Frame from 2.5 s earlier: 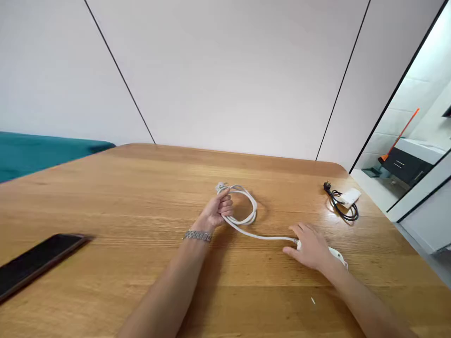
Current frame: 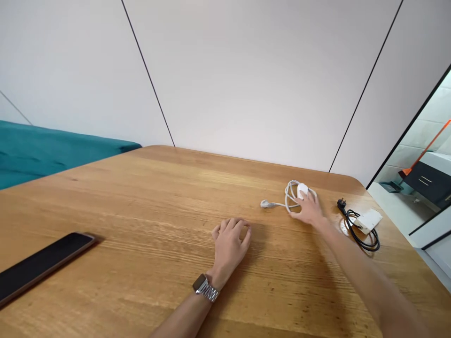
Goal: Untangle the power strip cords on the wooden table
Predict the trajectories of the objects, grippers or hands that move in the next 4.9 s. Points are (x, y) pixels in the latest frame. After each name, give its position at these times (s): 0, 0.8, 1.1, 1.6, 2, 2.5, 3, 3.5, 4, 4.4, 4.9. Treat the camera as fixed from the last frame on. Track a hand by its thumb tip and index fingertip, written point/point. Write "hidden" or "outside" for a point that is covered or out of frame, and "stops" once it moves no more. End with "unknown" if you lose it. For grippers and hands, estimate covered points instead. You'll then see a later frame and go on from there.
white power strip with white cord: (303, 192) (337, 187) (337, 187) (337, 187) (337, 187) (337, 187) (337, 187) (337, 187) (337, 187) (337, 187) (343, 188)
cream power strip with black cord: (368, 221) (368, 221) (368, 221) (366, 220) (362, 215) (349, 220) (343, 214) (376, 219) (381, 233) stops
left hand: (249, 229)/(251, 228) (253, 232)/(252, 237) (259, 236)/(254, 246) (258, 234)/(251, 246) (257, 237)/(251, 246) (266, 243)/(261, 234) (266, 242)/(261, 237) stops
right hand: (289, 214)/(293, 200) (326, 227)/(331, 238) (332, 235)/(339, 250) (332, 204)/(343, 195) (305, 215)/(305, 203) (311, 219)/(311, 211) (345, 218)/(348, 207) (371, 222)/(378, 217) (347, 219)/(350, 209) (301, 222)/(307, 206) (305, 204)/(310, 192)

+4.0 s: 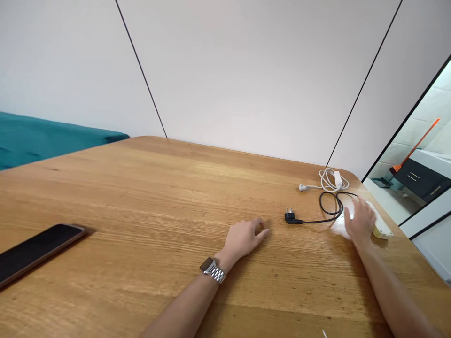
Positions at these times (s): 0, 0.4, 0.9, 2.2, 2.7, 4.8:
white power strip with white cord: (338, 178) (338, 178) (341, 180) (341, 182) (343, 182) (348, 186)
cream power strip with black cord: (377, 222) (375, 220) (374, 220) (374, 221) (375, 221) (372, 241)
left hand: (266, 230)/(261, 230) (266, 230)/(262, 229) (266, 231)/(263, 229) (272, 232)/(266, 221) (272, 233)/(267, 225) unknown
right hand: (345, 210)/(348, 200) (301, 213)/(306, 199) (303, 197)/(308, 185) (291, 210)/(294, 209) (288, 211)/(292, 215) (312, 219)/(312, 225)

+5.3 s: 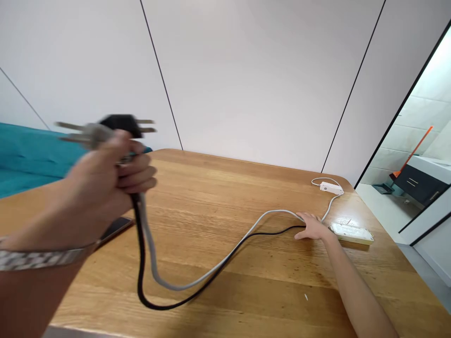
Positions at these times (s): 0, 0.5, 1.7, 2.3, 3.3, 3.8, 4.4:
white power strip with white cord: (331, 189) (336, 188) (323, 192) (318, 190) (314, 191) stops
cream power strip with black cord: (352, 234) (357, 234) (332, 248) (322, 243) (318, 253) (319, 249) (320, 257)
left hand: (145, 147)/(138, 162) (291, 269)/(292, 260) (279, 198)/(280, 211) (257, 179)/(264, 187) (260, 207)/(251, 202) (279, 215)/(282, 213) (251, 216)/(244, 222)
right hand: (297, 235)/(295, 216) (296, 212)/(300, 216) (295, 204)/(290, 208) (284, 215)/(285, 223) (279, 219)/(277, 229) (274, 220)/(268, 228) (274, 246)/(279, 227)

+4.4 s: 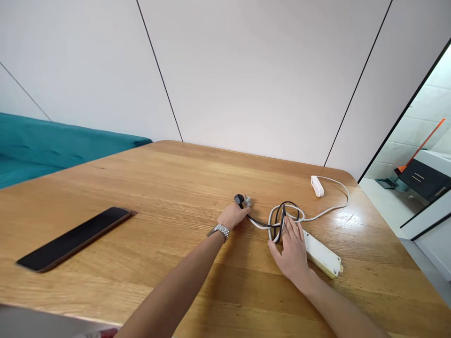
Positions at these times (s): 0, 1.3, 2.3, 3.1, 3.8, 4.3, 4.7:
white power strip with white cord: (317, 186) (315, 188) (291, 195) (192, 153) stops
cream power strip with black cord: (321, 254) (301, 233) (284, 206) (189, 169) stops
left hand: (251, 210)/(244, 215) (310, 261)/(311, 229) (296, 225)/(300, 207) (248, 197)/(245, 201) (249, 213)/(242, 217) (252, 214)/(244, 217) (245, 209)/(236, 213)
right hand: (274, 241)/(279, 222) (320, 197)/(320, 191) (323, 224)/(322, 227) (320, 221)/(329, 232) (343, 218)/(352, 229) (351, 220)/(359, 231) (359, 224)/(366, 235)

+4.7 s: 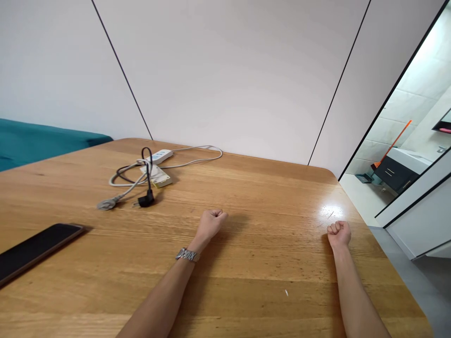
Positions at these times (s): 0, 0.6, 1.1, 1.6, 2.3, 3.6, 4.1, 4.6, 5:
left hand: (225, 215)/(215, 221) (211, 212)/(198, 217) (209, 212)/(195, 219) (210, 213)/(196, 220) (215, 215)/(201, 221) (230, 227)/(222, 230) (231, 228)/(223, 231) stops
right hand: (337, 221)/(343, 231) (351, 223)/(351, 235) (350, 222)/(348, 235) (341, 221)/(344, 234) (331, 219)/(338, 233) (318, 221)/(328, 234) (310, 222)/(319, 234) (307, 221)/(317, 232) (305, 220)/(315, 230)

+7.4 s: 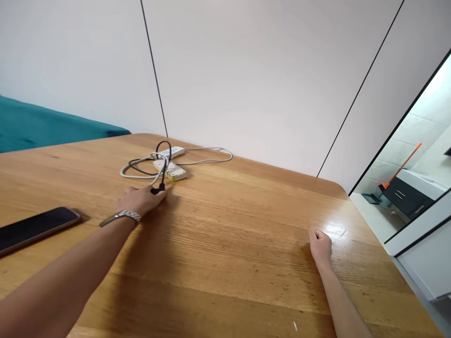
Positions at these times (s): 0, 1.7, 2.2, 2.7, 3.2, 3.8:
cream power strip with black cord: (171, 170) (253, 192) stops
left hand: (167, 190)/(154, 192) (248, 219)/(247, 219) (257, 227)/(251, 234) (249, 217)/(245, 216) (250, 219)/(247, 213) (263, 207)/(261, 208)
right hand: (312, 230)/(318, 242) (293, 277)/(298, 244) (313, 249)/(322, 240) (313, 248)/(317, 241) (323, 235)/(335, 232) (303, 246)/(315, 237)

